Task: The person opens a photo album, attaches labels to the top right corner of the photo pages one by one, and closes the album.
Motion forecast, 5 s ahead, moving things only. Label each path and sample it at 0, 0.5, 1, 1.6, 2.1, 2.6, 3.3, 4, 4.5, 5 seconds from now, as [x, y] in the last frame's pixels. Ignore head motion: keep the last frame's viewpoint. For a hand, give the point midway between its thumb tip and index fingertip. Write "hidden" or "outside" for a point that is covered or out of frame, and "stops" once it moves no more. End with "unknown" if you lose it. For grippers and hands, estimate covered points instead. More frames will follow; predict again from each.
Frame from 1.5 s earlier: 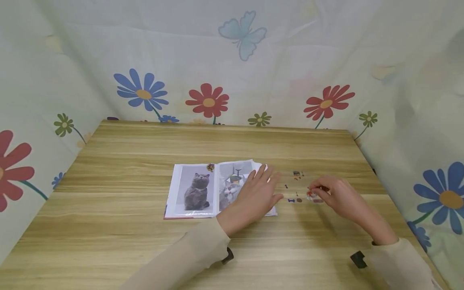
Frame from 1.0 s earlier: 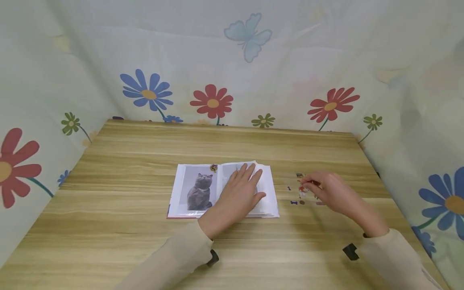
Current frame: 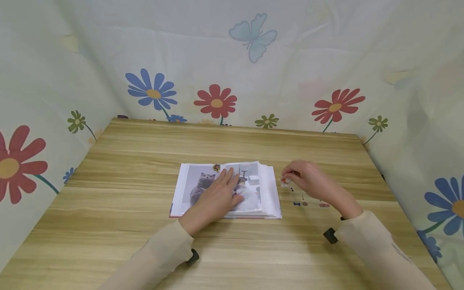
small red and white sticker: [284, 182] [273, 174] [258, 166] [255, 167] stops
right hand: [278, 177] [266, 171] [251, 161] [247, 162] [246, 165] [246, 164] [253, 157] [246, 179] [246, 176] [244, 172]

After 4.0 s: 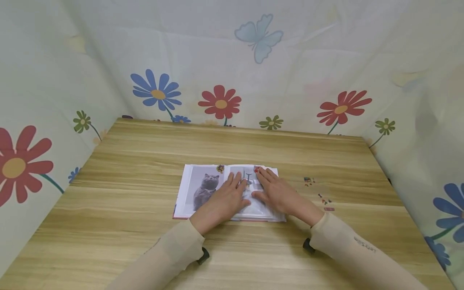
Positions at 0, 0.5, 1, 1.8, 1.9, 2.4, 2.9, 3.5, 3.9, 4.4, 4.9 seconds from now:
right hand: [250, 181] [250, 177] [248, 173] [248, 184] [248, 183] [250, 174] [261, 168] [247, 183] [248, 175] [246, 177] [249, 175]

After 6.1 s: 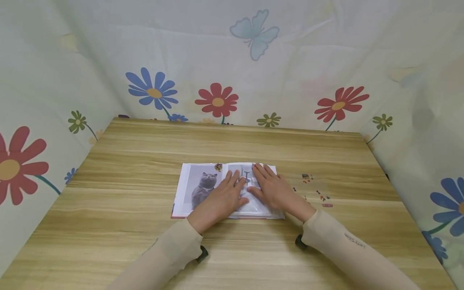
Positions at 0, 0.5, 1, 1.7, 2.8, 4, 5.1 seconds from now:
left hand: [242, 187] [241, 188] [242, 187] [241, 186] [193, 165] [189, 168] [189, 165]
right hand: [246, 176] [246, 174] [246, 171] [249, 169] [261, 165] [257, 171] [258, 172]

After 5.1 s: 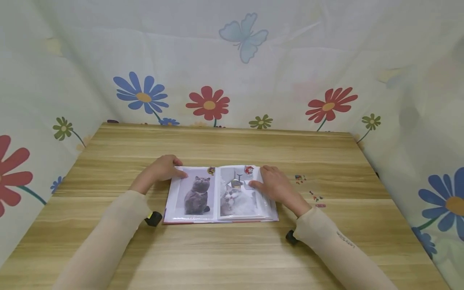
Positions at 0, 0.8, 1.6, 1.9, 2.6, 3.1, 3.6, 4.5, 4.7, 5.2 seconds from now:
photo album: [220, 194] [225, 191] [243, 192] stops
left hand: [181, 170] [189, 150] [228, 154] [231, 159] [224, 191] [230, 194] [230, 194] [224, 188] [214, 180] [181, 169]
right hand: [251, 175] [252, 172] [252, 174] [255, 177] [249, 190] [252, 191] [256, 189] [256, 185] [258, 181] [270, 172]

